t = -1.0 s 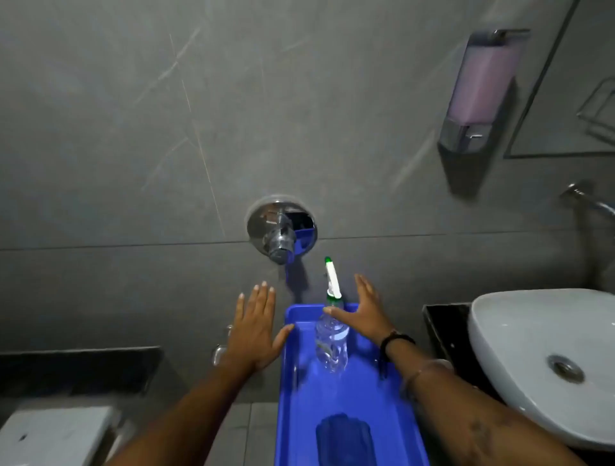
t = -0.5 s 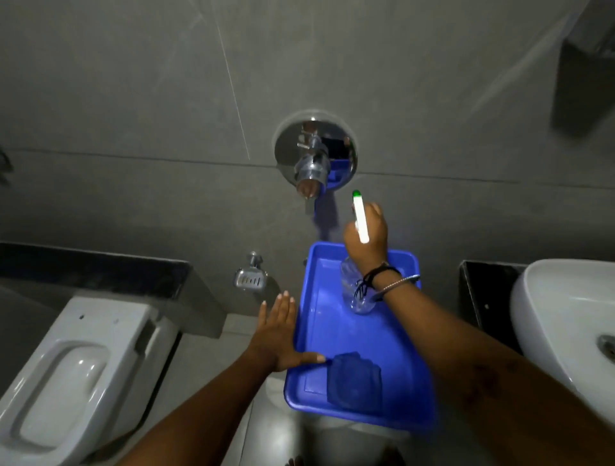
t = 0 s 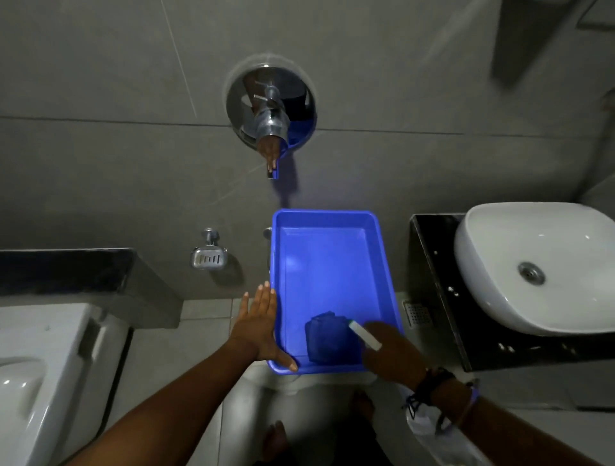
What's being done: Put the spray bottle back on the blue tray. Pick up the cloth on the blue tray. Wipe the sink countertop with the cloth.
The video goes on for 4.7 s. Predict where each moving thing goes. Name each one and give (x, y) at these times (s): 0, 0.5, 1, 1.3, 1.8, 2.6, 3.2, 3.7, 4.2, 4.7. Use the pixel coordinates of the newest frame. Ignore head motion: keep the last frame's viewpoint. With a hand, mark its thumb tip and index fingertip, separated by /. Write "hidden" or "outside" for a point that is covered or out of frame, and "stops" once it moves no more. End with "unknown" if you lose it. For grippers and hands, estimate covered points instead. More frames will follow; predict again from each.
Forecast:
clear spray bottle with white and green nozzle: (423, 415) (401, 426) (406, 424) (411, 422) (346, 254) (328, 228) stops
blue cloth: (332, 338) (332, 338) (332, 338) (332, 338) (332, 338) (332, 338) (334, 333) (384, 320) (504, 334) (507, 349)
left hand: (298, 366)/(272, 286) (302, 371)/(274, 288) (298, 365)/(269, 284) (299, 365)/(269, 284) (296, 362)/(269, 284) (314, 309)/(298, 281) (323, 330)/(319, 330) (384, 312)/(383, 307) (538, 377)/(492, 334) (555, 411)/(511, 344)
right hand: (367, 350)/(360, 335) (349, 367)/(355, 351) (349, 358)/(357, 354) (356, 351)/(358, 347) (346, 192)/(340, 181) (328, 244)/(350, 222) (347, 329)/(358, 322) (407, 321)/(415, 318) (579, 303)/(574, 300) (549, 296)/(549, 296)

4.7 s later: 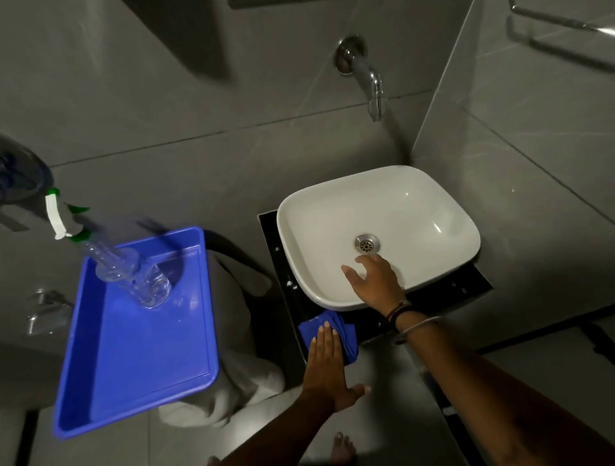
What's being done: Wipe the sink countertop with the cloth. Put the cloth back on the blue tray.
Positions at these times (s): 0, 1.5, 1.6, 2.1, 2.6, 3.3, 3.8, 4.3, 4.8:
blue cloth: (329, 333) (269, 211) (266, 213) (318, 325) (327, 343) (411, 312) (469, 283) (312, 337) (281, 345)
left hand: (372, 384)/(335, 326) (284, 259)/(281, 214) (287, 267)/(283, 223) (358, 380)/(324, 318) (329, 270)/(302, 242) (345, 254)/(297, 229) (343, 248)/(294, 225) (333, 247)/(288, 230) (236, 335)/(237, 317)
right hand: (344, 271)/(355, 268) (341, 273)/(357, 257) (340, 271)/(357, 254) (339, 270)/(356, 251) (314, 384)/(322, 339) (390, 344)/(400, 312) (431, 294)/(457, 280) (305, 385)/(303, 330) (278, 344)/(272, 328)

